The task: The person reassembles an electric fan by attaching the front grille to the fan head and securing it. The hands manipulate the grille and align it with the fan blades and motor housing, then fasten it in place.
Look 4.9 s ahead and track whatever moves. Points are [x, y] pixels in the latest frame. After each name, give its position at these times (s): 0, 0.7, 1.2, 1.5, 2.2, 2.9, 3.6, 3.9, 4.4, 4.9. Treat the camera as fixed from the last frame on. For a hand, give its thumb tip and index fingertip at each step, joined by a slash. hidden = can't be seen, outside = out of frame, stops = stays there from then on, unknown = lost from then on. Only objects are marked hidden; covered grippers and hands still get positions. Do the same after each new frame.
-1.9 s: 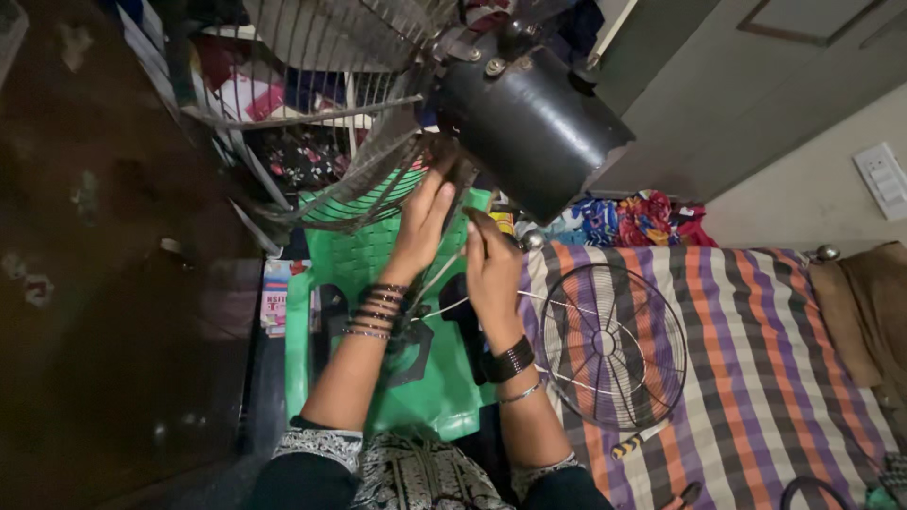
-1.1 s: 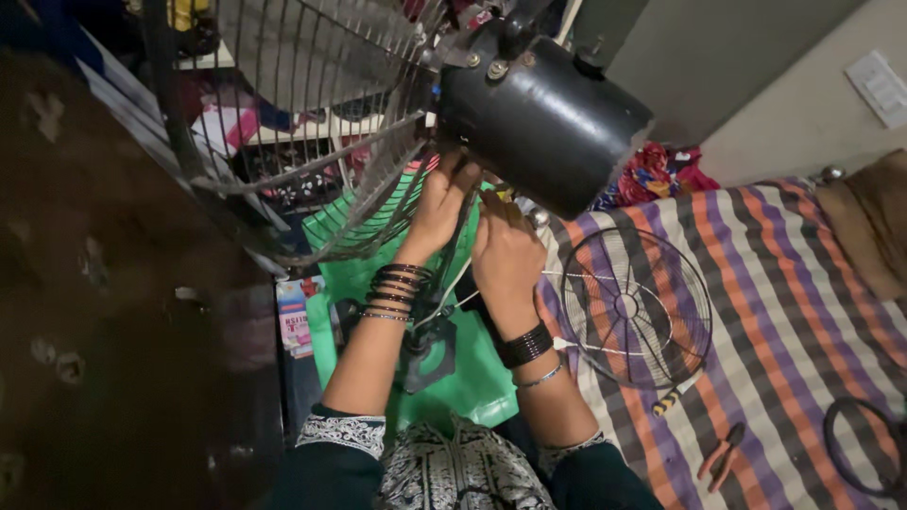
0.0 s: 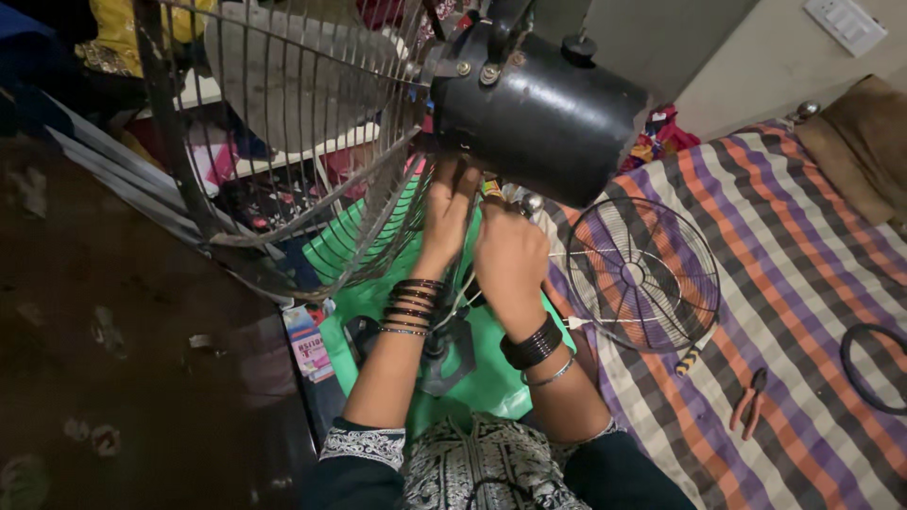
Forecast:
round black wire front grille: [641, 273] [641, 273] [641, 273] [641, 273] [641, 273] [641, 273] [641, 273] [641, 273] [641, 273] [632, 252]
white power cord: [465, 302] [473, 284] [460, 300] [455, 296] [394, 334] [431, 338] [407, 355] [452, 291] stops
left hand: [475, 170]/[474, 151] [449, 238]/[442, 216] [446, 283]/[431, 260] [451, 300]/[450, 299] [361, 327]/[381, 341] [392, 358]/[400, 336] [389, 328]/[381, 323] [506, 330]/[494, 323] [614, 316]/[608, 308] [619, 336]/[615, 327]
right hand: [488, 219]/[488, 220] [488, 254]/[476, 261] [458, 300]/[458, 298] [453, 304]/[454, 308] [426, 339]/[433, 314] [388, 356]/[389, 375] [490, 335]/[489, 325] [556, 320]/[550, 316] [654, 310]/[644, 307] [743, 311]/[728, 300]

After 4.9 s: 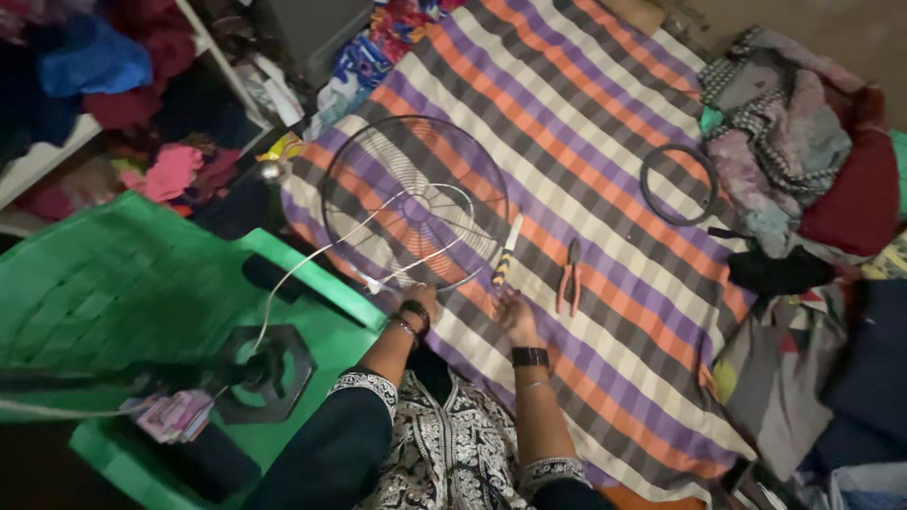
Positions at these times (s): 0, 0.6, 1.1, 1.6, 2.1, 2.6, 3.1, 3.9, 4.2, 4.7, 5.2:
round black wire front grille: [415, 204] [429, 197] [443, 166] [423, 196] [355, 218] [231, 293] [254, 296] [306, 264] [341, 225] [308, 209] outside
black pedestal fan: [71, 380] [71, 380] [71, 380] [71, 380] [71, 380] [71, 380] [71, 380] outside outside outside outside
left hand: [437, 298]/[432, 288] [464, 265]/[461, 256] [402, 204]/[397, 200] [333, 276]/[342, 279] [186, 391]/[205, 388] outside outside outside [80, 422]/outside [65, 411]/[62, 392] outside
right hand: [508, 264]/[495, 253] [524, 264]/[512, 258] [523, 256]/[509, 255] [471, 244]/[462, 235] [370, 276]/[384, 261] [212, 390]/[215, 365] [195, 464]/[212, 447] [288, 384]/[290, 392] [320, 373]/[319, 364] [252, 417]/[262, 382] outside

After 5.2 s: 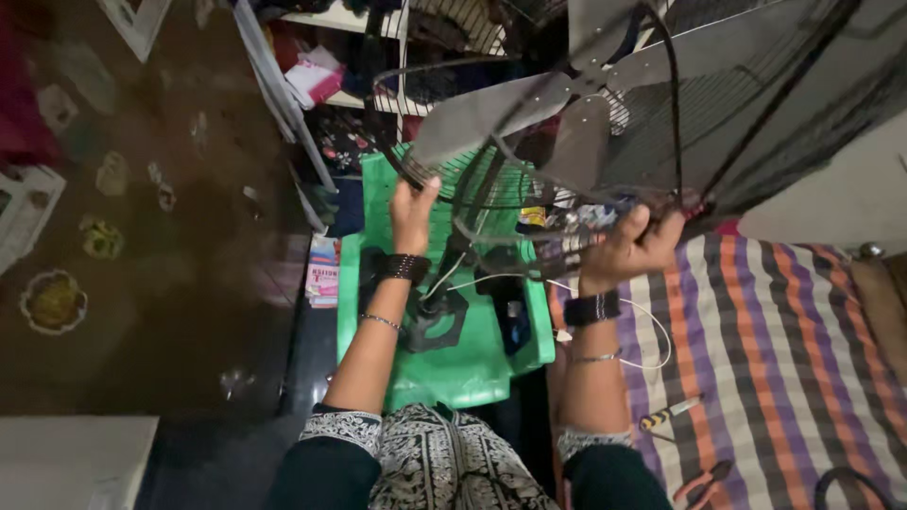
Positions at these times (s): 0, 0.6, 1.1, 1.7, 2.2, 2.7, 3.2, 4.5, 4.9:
round black wire front grille: [666, 120] [608, 86] [633, 69] [633, 70] [622, 80] [607, 88] [599, 85] [522, 91] [518, 95]
black pedestal fan: [581, 78] [586, 74] [592, 49] [590, 52] [585, 58] [579, 65] [580, 55] [530, 54] [527, 56]
left hand: [433, 179]/[427, 167] [435, 216]/[420, 175] [440, 202]/[416, 162] [448, 194]/[417, 160] [441, 192]/[417, 158] [422, 187]/[402, 160] [418, 185]/[393, 161] [381, 145]/[382, 128] [388, 145]/[388, 122]
right hand: [646, 210]/[640, 212] [586, 103]/[591, 121] [591, 123]/[596, 133] [584, 123]/[595, 134] [578, 126]/[590, 131] [559, 135]/[582, 130] [561, 153]/[594, 131] [709, 189]/[689, 145] [691, 201]/[679, 161]

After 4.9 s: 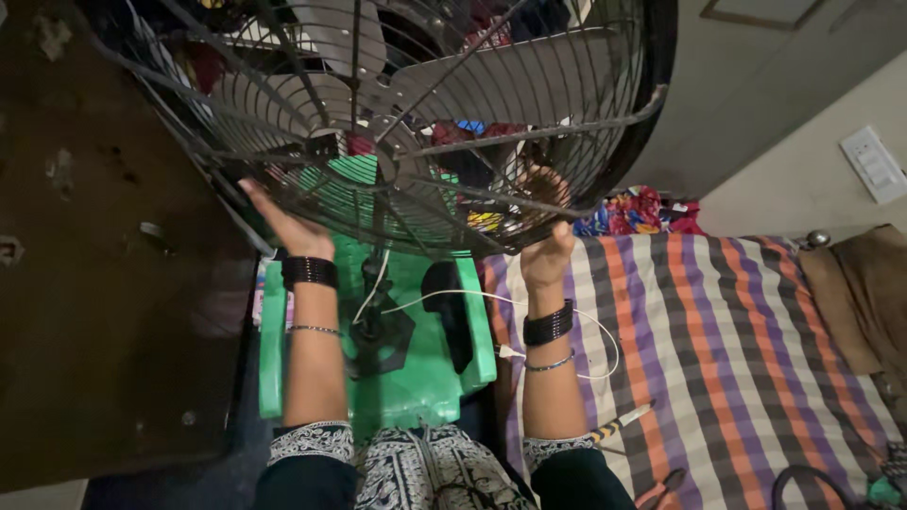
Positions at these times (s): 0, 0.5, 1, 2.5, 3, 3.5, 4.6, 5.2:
round black wire front grille: [376, 127] [380, 118] [383, 127] [373, 125] [359, 116] [328, 119] [378, 104] [383, 108]
black pedestal fan: [383, 85] [391, 84] [402, 88] [382, 84] [394, 87] [391, 94] [398, 80] [395, 80]
left hand: [243, 189]/[255, 160] [305, 208]/[331, 184] [317, 219]/[325, 203] [333, 201]/[285, 188] [368, 196]/[364, 196] [421, 204]/[372, 196] [437, 173]/[391, 167] [447, 165]/[403, 159]
right hand: [562, 226]/[554, 183] [552, 218]/[554, 181] [562, 227]/[553, 190] [559, 217]/[550, 181] [555, 202]/[551, 179] [591, 219]/[560, 180] [594, 213]/[564, 179] [592, 217]/[574, 181]

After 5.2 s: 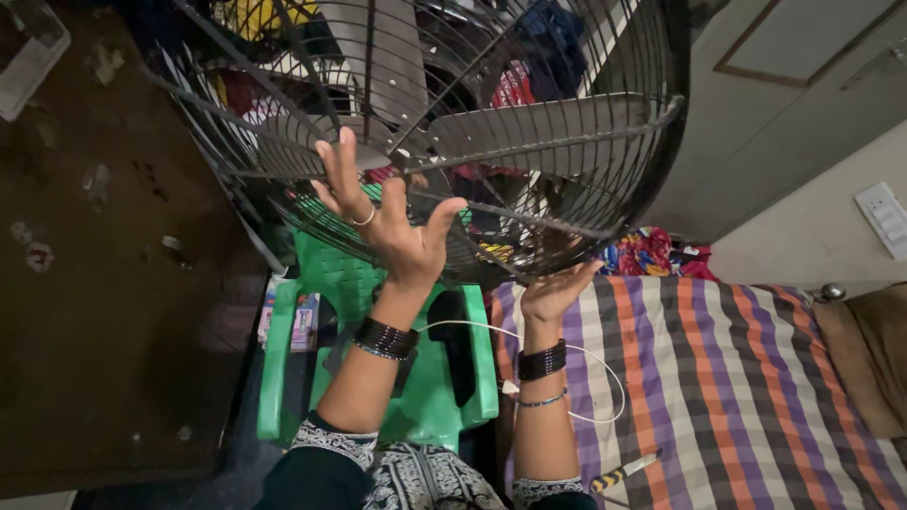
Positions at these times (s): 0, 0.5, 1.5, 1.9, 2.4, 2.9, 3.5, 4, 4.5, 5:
left hand: [461, 204]/[418, 193] [451, 207]/[409, 192] [461, 213]/[418, 202] [467, 217]/[423, 208] [452, 214]/[409, 202] [451, 221]/[411, 206] [451, 219]/[409, 201] [451, 220]/[413, 206] [456, 220]/[416, 207] [464, 217]/[415, 200]
right hand: [602, 264]/[586, 226] [595, 261]/[578, 228] [589, 253]/[560, 227] [591, 252]/[562, 227] [592, 261]/[559, 227] [587, 257]/[553, 230] [537, 254]/[527, 245] [512, 259]/[508, 257] [516, 257]/[517, 252] [531, 255]/[522, 249]

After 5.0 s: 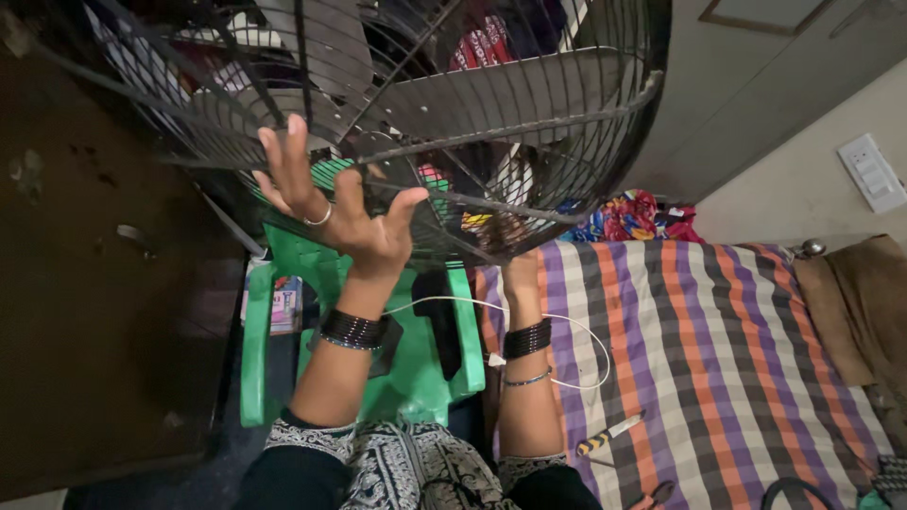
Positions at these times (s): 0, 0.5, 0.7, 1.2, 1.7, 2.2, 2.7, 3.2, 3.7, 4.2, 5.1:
round black wire front grille: [351, 125] [358, 125] [358, 123] [359, 121] [362, 123] [359, 130] [378, 142] [357, 138] [361, 142] [353, 139] [371, 131]
black pedestal fan: [371, 99] [374, 95] [373, 96] [378, 95] [383, 92] [380, 94] [395, 104] [376, 102] [384, 108] [375, 94] [388, 87]
left hand: [419, 197]/[369, 180] [425, 206]/[379, 192] [427, 207]/[380, 194] [426, 210]/[377, 199] [415, 205]/[371, 195] [370, 190]/[349, 168] [316, 178]/[317, 160] [385, 245]/[298, 169] [385, 247]/[311, 177] [384, 230]/[310, 181] [416, 224]/[351, 186]
right hand: [507, 227]/[498, 221] [508, 220]/[495, 213] [535, 223]/[512, 208] [554, 228]/[513, 202] [555, 227]/[511, 210] [545, 244]/[509, 221] [488, 295]/[545, 260] [479, 292]/[505, 245] [515, 263]/[488, 249] [527, 255]/[498, 230] [526, 239]/[502, 217]

